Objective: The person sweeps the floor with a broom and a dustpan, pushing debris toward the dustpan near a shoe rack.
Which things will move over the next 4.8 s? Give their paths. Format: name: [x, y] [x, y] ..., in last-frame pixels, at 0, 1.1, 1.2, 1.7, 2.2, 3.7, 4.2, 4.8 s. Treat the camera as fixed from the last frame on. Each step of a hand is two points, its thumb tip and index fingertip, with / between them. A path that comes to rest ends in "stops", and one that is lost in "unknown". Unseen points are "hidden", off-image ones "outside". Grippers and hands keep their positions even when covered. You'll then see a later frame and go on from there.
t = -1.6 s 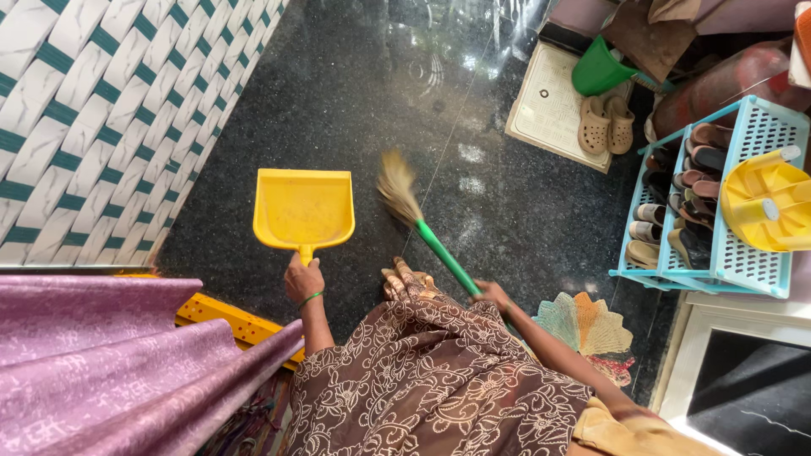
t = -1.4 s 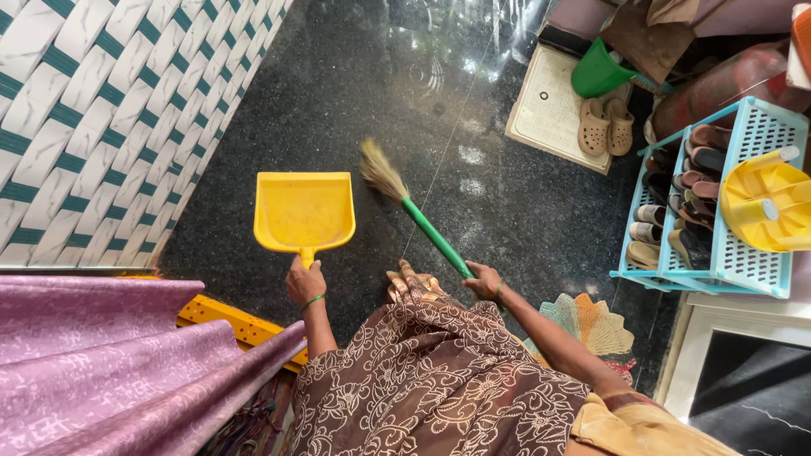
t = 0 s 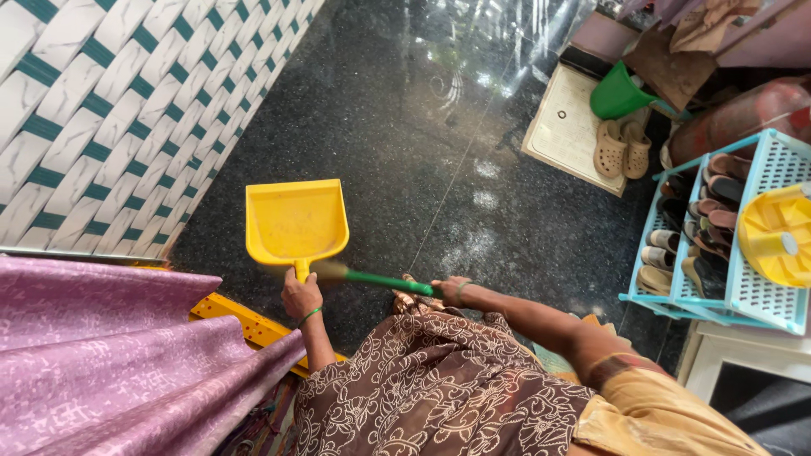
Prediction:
yellow plastic dustpan: [297, 224] [314, 220] [316, 219] [322, 215] [329, 219] [321, 223] [314, 230] [315, 223]
grass broom with green handle: [365, 277] [432, 216] [434, 220] [457, 249] [451, 196] [500, 168] [424, 165] [456, 225]
left hand: [315, 274]/[297, 270] [326, 273]/[309, 265] [328, 272]/[311, 264] [333, 268]/[317, 259] [340, 268]/[323, 259] [332, 276]/[315, 267] stops
right hand: [446, 301]/[433, 292] [472, 281]/[479, 265] [490, 306]/[490, 294] [506, 309]/[512, 312] [496, 283]/[500, 262] [498, 222]/[507, 216] [473, 216]/[469, 203] [532, 311]/[524, 278]

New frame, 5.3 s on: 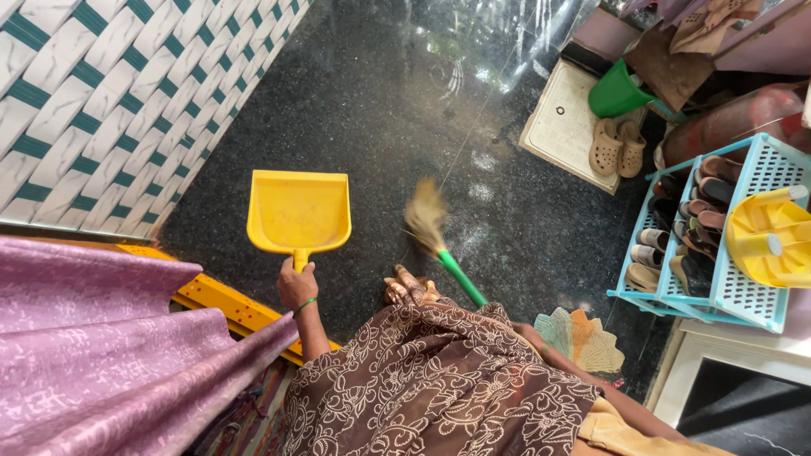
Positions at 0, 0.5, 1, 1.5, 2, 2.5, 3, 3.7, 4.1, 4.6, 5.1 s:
yellow plastic dustpan: [299, 213] [299, 218] [296, 225] [294, 222] [291, 226] [286, 228] [314, 216] [352, 207] stops
grass broom with green handle: [449, 261] [424, 222] [430, 263] [417, 205] [353, 242] [398, 172] [449, 232] [456, 277] [465, 232] [456, 264] [479, 237]
left hand: [313, 264]/[295, 257] [311, 268]/[294, 261] [309, 272]/[292, 267] [306, 271]/[291, 267] [304, 275]/[287, 269] [299, 278]/[282, 272] [324, 266]/[309, 261] [359, 257]/[341, 246] [359, 257]/[344, 248] [356, 255]/[344, 247] [351, 255]/[338, 248]
right hand: [498, 329]/[493, 319] [476, 296]/[479, 268] [502, 314]/[494, 308] [460, 277]/[461, 264] [400, 270]/[392, 252] [418, 215]/[417, 211] [485, 308]/[484, 309] [529, 330]/[522, 309] [513, 294]/[516, 278] [530, 338]/[527, 319] [532, 303]/[527, 292]

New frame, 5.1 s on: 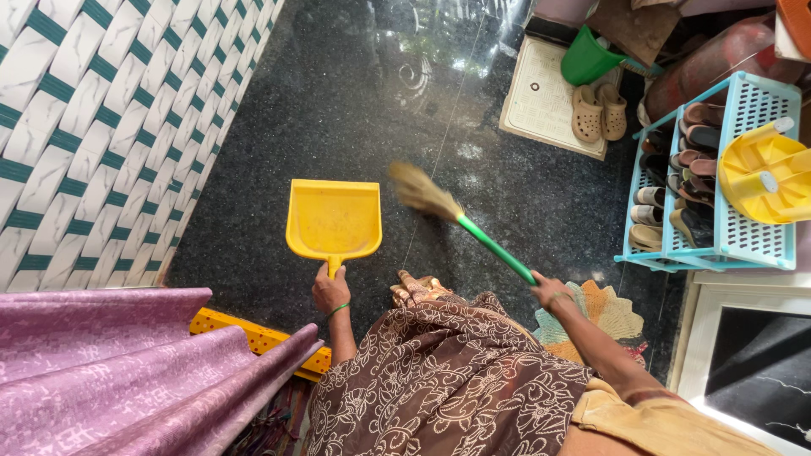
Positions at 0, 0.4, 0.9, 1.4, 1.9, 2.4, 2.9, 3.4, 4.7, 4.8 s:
yellow plastic dustpan: [333, 220] [332, 213] [335, 206] [337, 190] [334, 190] [330, 192] [338, 192] [341, 189] [345, 174] [345, 175]
grass broom with green handle: [469, 227] [406, 221] [390, 231] [439, 204] [425, 252] [442, 192] [534, 238] [480, 214] [460, 261] [460, 249]
left hand: [343, 266]/[329, 261] [343, 259]/[329, 255] [344, 252]/[331, 246] [346, 236]/[333, 231] [342, 234]/[330, 231] [340, 238]/[328, 234] [344, 237]/[331, 232] [346, 234]/[333, 228] [347, 220]/[334, 213] [346, 221]/[334, 215]
right hand: [532, 284]/[526, 274] [481, 280]/[478, 262] [445, 258]/[437, 249] [478, 264]/[481, 245] [499, 288]/[492, 271] [494, 249]/[494, 232] [547, 318]/[557, 302] [496, 278]/[502, 258] [521, 326]/[515, 312] [512, 309]/[509, 295]

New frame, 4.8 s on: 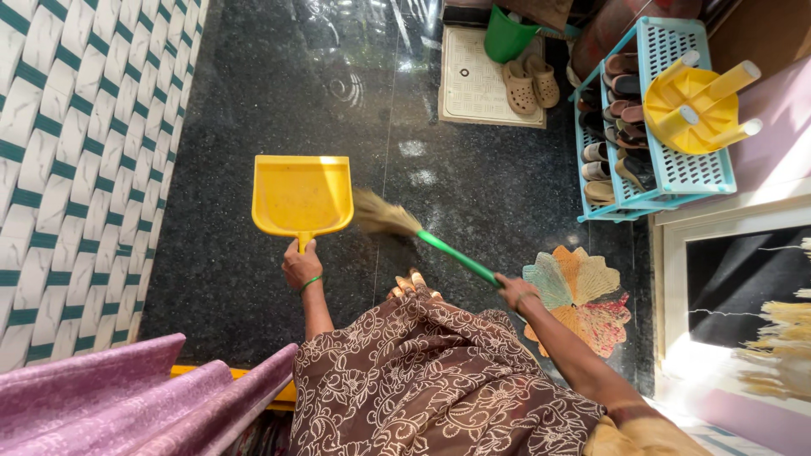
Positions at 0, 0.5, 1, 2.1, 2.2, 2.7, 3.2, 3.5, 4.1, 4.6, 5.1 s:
yellow plastic dustpan: [302, 196] [301, 196] [296, 197] [301, 201] [302, 199] [302, 190] [301, 190] [298, 191] [302, 191] [310, 185] [309, 178]
grass broom with green handle: [433, 242] [400, 222] [400, 251] [463, 238] [453, 227] [384, 235] [376, 213] [406, 182] [455, 255] [428, 187] [477, 195]
left hand: [313, 241]/[301, 237] [312, 240]/[298, 237] [308, 240]/[294, 237] [309, 244]/[295, 242] [310, 243]/[295, 240] [309, 234]/[294, 232] [307, 233]/[293, 231] [305, 234]/[291, 232] [309, 233]/[295, 231] [316, 226]/[304, 224] [315, 220]/[302, 217]
right hand: [496, 287]/[490, 274] [468, 281]/[464, 257] [471, 285]/[462, 279] [527, 292]/[524, 278] [516, 278]/[510, 266] [471, 276]/[465, 261] [436, 248]/[432, 239] [445, 229]/[443, 222] [538, 315]/[534, 295] [475, 237]/[476, 226] [509, 283]/[518, 265]

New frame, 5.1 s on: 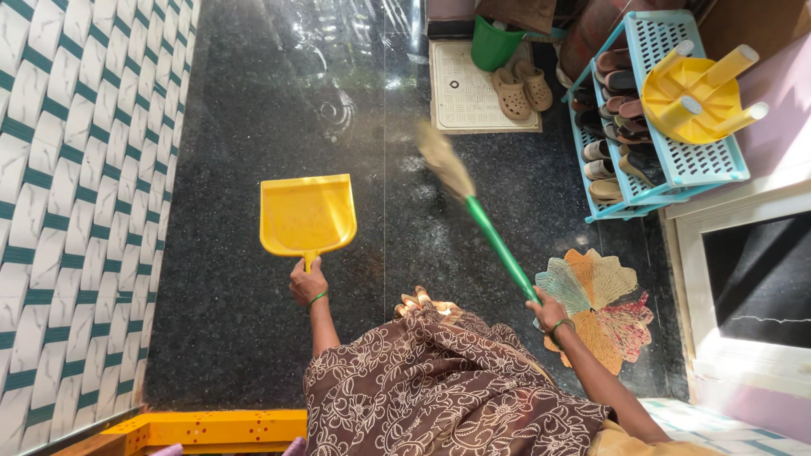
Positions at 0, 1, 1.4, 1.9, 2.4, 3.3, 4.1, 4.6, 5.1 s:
yellow plastic dustpan: [308, 217] [306, 224] [307, 227] [317, 229] [329, 222] [324, 228] [311, 241] [296, 250] [283, 269]
grass broom with green handle: [479, 214] [421, 205] [444, 168] [406, 199] [451, 221] [424, 237] [422, 242] [363, 283] [342, 249]
left hand: [318, 258]/[304, 256] [317, 265]/[303, 264] [318, 267]/[306, 267] [325, 268]/[311, 267] [333, 264]/[320, 262] [332, 270]/[320, 267] [324, 282]/[312, 281] [313, 292]/[302, 291] [303, 309]/[293, 310]
right hand: [522, 302]/[529, 282] [485, 272]/[482, 252] [473, 220]/[477, 208] [474, 225]/[463, 218] [533, 293]/[525, 259] [481, 302]/[480, 275] [483, 279]/[475, 269] [446, 307]/[434, 290] [399, 271]/[390, 263]

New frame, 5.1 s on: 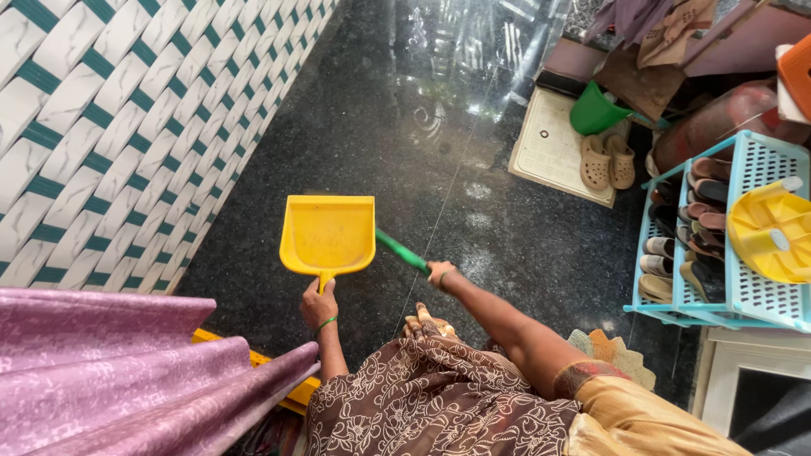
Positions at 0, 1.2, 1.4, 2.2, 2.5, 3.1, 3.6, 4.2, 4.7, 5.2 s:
yellow plastic dustpan: [328, 236] [337, 236] [340, 238] [347, 244] [346, 246] [346, 247] [334, 249] [326, 244] [321, 248] [309, 262]
grass broom with green handle: [384, 238] [449, 279] [453, 249] [484, 280] [448, 251] [460, 263] [444, 289] [445, 283] [442, 281] [407, 248]
left hand: [332, 280]/[321, 276] [340, 280]/[330, 276] [343, 282]/[331, 278] [349, 286]/[337, 282] [347, 290]/[335, 286] [347, 292]/[337, 292] [344, 289]/[337, 294] [334, 289]/[323, 292] [327, 294]/[312, 295] [317, 308]/[303, 311]
right hand: [429, 280]/[423, 269] [513, 335]/[507, 317] [498, 304]/[497, 288] [504, 349]/[508, 334] [466, 307]/[469, 297] [517, 361]/[514, 354] [489, 352]/[491, 342] [521, 356]/[518, 353] [501, 324]/[497, 312] [435, 297]/[440, 289]

